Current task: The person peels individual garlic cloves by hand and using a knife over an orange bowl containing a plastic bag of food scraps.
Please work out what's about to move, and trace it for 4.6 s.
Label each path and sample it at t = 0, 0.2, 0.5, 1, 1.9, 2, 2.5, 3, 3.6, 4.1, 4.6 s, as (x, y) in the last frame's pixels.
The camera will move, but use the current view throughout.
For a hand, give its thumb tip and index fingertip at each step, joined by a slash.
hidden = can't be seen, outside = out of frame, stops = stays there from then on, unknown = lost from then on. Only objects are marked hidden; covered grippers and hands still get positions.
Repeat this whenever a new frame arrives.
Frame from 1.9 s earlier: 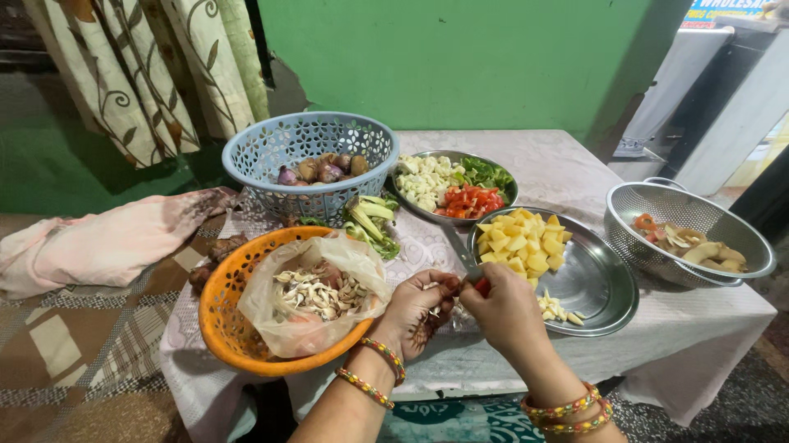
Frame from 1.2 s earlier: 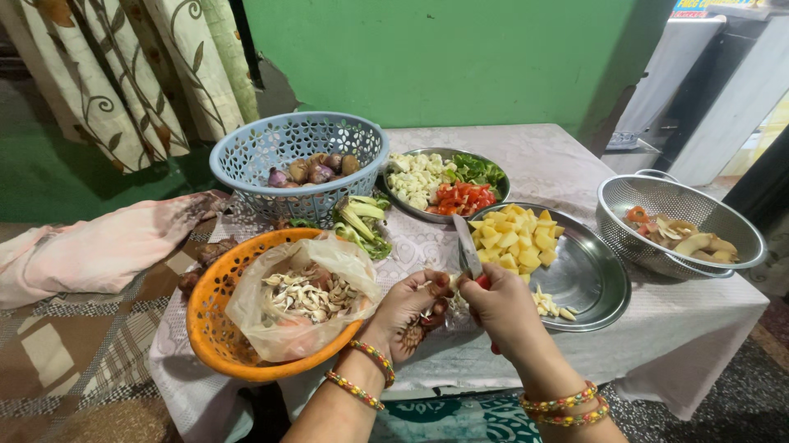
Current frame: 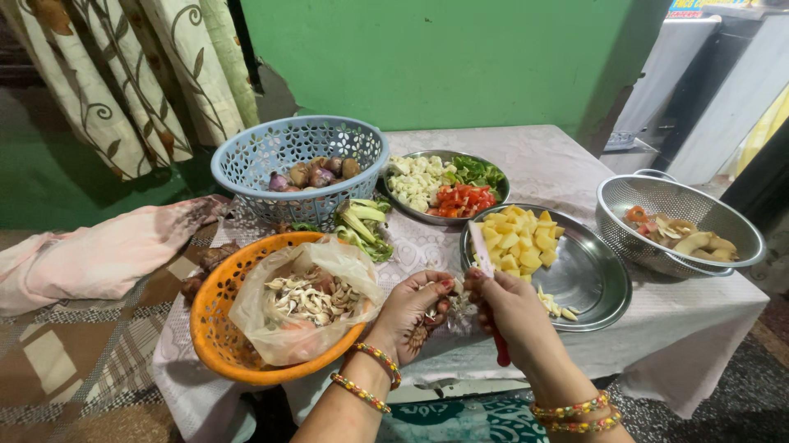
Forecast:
red-handled knife: (488, 281) (486, 281) (483, 281) (485, 279) (485, 269) (484, 270) (478, 276) (467, 275) (569, 272) (535, 276) (476, 281)
handful of unpeeled garlic cloves: (430, 314) (430, 312) (430, 313) (431, 315) (432, 313) (432, 313) (424, 314) (422, 313) (417, 296) (422, 310) (422, 312)
left hand: (447, 284)/(449, 281) (446, 284)/(449, 280) (449, 284)/(452, 280) (450, 284)/(455, 280) (445, 281)/(449, 278) (444, 280)/(449, 277) (442, 280)/(447, 277) (439, 278)/(440, 277) (419, 276)/(439, 278) (436, 279)/(440, 276) (434, 273)/(438, 279)
right hand: (481, 282)/(469, 283) (464, 282)/(470, 297) (465, 283)/(473, 301) (468, 281)/(476, 301) (467, 280)/(480, 278) (469, 279)/(480, 277) (455, 280)/(455, 271) (458, 287)/(466, 268) (552, 283)/(563, 282) (520, 290)/(536, 292) (461, 298)/(465, 296)

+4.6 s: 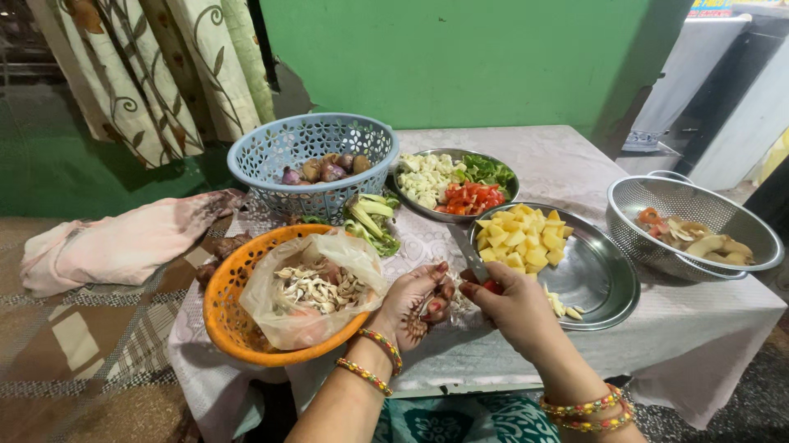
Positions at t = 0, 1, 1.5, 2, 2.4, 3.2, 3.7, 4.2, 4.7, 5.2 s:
red-handled knife: (481, 273) (482, 276) (475, 285) (470, 287) (467, 285) (468, 284) (468, 286) (462, 282) (461, 280) (468, 271)
left hand: (440, 266)/(444, 272) (445, 275)/(451, 273) (450, 287)/(456, 280) (452, 290)/(457, 285) (454, 285)/(456, 283) (453, 289)/(455, 285) (455, 291)/(453, 290) (453, 287)/(450, 286) (450, 275)/(447, 276) (450, 274)/(452, 272)
right hand: (466, 289)/(470, 288) (462, 285)/(476, 293) (457, 292)/(481, 299) (456, 291)/(478, 308) (455, 288)/(464, 302) (455, 291)/(481, 302) (456, 295)/(480, 303) (457, 291)/(473, 303) (451, 279)/(460, 303) (470, 269)/(468, 289)

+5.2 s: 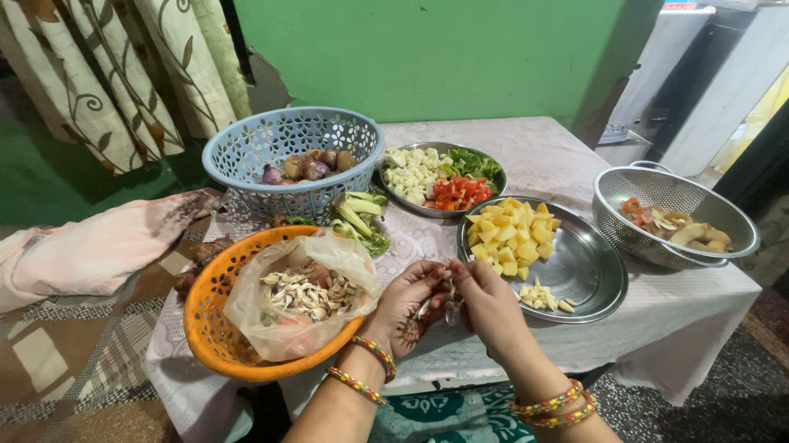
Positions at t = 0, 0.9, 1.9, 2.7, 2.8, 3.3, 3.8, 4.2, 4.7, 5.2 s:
red-handled knife: (456, 268) (471, 268) (465, 274) (466, 282) (464, 286) (465, 283) (466, 272) (459, 271) (454, 269) (475, 259)
garlic clove: (448, 271) (453, 276) (444, 279) (448, 288) (446, 291) (446, 290) (446, 277) (443, 276) (439, 275) (449, 259)
left hand: (438, 272)/(440, 270) (443, 275)/(448, 272) (437, 275)/(441, 269) (442, 294)/(450, 283) (444, 295)/(452, 288) (449, 291)/(451, 289) (450, 280)/(450, 278) (443, 277)/(446, 274) (439, 273)/(439, 275) (437, 264)/(444, 260)
right hand: (458, 266)/(457, 286) (456, 275)/(463, 274) (452, 288)/(462, 270) (451, 290)/(479, 303) (449, 293)/(478, 305) (451, 291)/(475, 299) (451, 281)/(476, 290) (449, 277)/(472, 288) (445, 275)/(468, 288) (461, 254)/(466, 276)

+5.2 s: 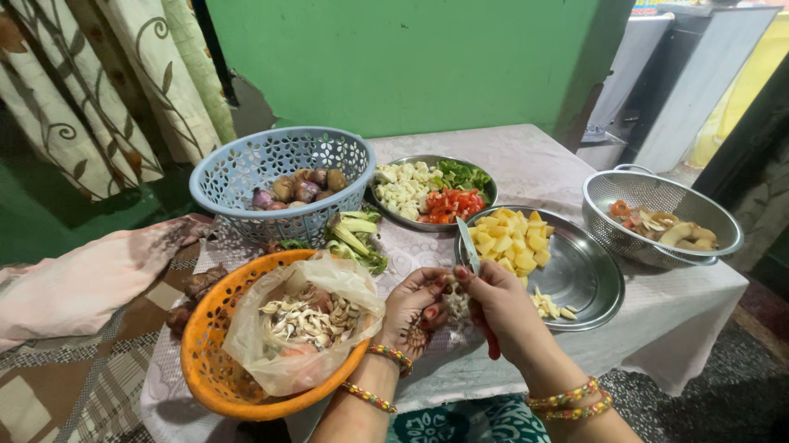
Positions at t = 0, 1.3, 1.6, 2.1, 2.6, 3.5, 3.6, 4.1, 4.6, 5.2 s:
right hand: (464, 270)/(469, 291) (467, 281)/(467, 279) (463, 283)/(464, 281) (460, 287)/(479, 292) (458, 290)/(473, 289) (470, 283)/(472, 296) (474, 283)/(470, 286) (472, 277)/(476, 293) (463, 291)/(475, 289) (454, 276)/(469, 283)

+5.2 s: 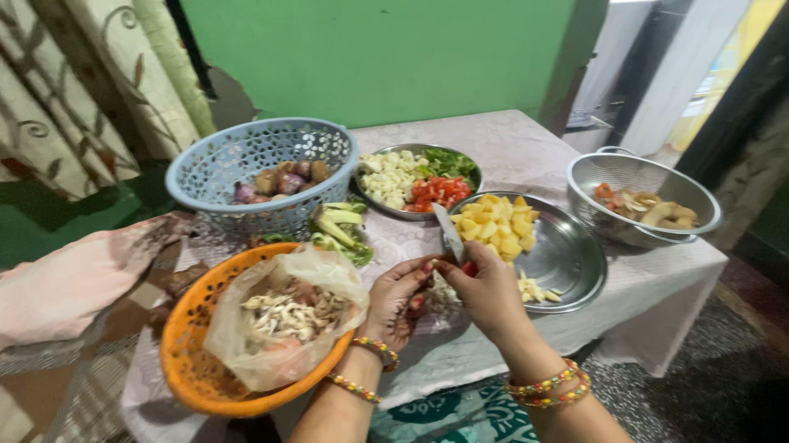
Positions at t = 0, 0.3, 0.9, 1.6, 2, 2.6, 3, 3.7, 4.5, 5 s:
red-handled knife: (462, 257) (511, 257) (492, 257) (431, 267) (460, 254) (450, 273) (446, 276) (441, 279) (464, 272) (466, 273)
garlic clove: hidden hidden hidden (413, 284) (429, 265) (432, 276) (430, 280) (425, 282) (435, 274) (441, 275)
left hand: (425, 269)/(434, 260) (410, 260)/(429, 262) (391, 246)/(434, 264) (391, 247)/(432, 276) (414, 256)/(437, 263) (423, 275)/(429, 269) (425, 277)/(430, 275) (425, 282)/(427, 282) (431, 273)/(434, 268) (432, 274)/(433, 268)
right hand: (440, 264)/(455, 271) (494, 268)/(506, 269) (478, 269)/(493, 268) (422, 283)/(427, 270) (443, 263)/(446, 269) (432, 277)/(457, 296) (436, 282)/(454, 297) (439, 288)/(453, 294) (450, 270)/(451, 283) (455, 273)/(456, 282)

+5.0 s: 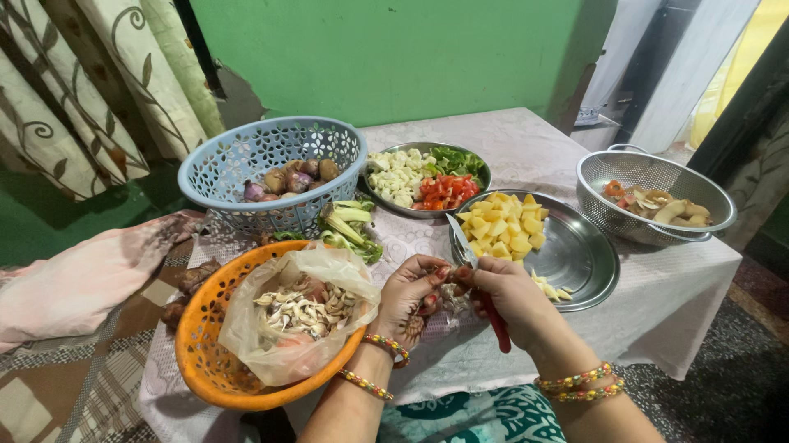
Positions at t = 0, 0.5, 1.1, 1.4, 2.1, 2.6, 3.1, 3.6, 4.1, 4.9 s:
right hand: (465, 270)/(466, 279) (471, 271)/(466, 276) (465, 269)/(465, 274) (460, 271)/(465, 286) (464, 277)/(470, 265) (461, 281)/(472, 276) (459, 283)/(464, 276) (476, 267)/(461, 263) (468, 278)/(464, 264) (466, 274)/(464, 279)

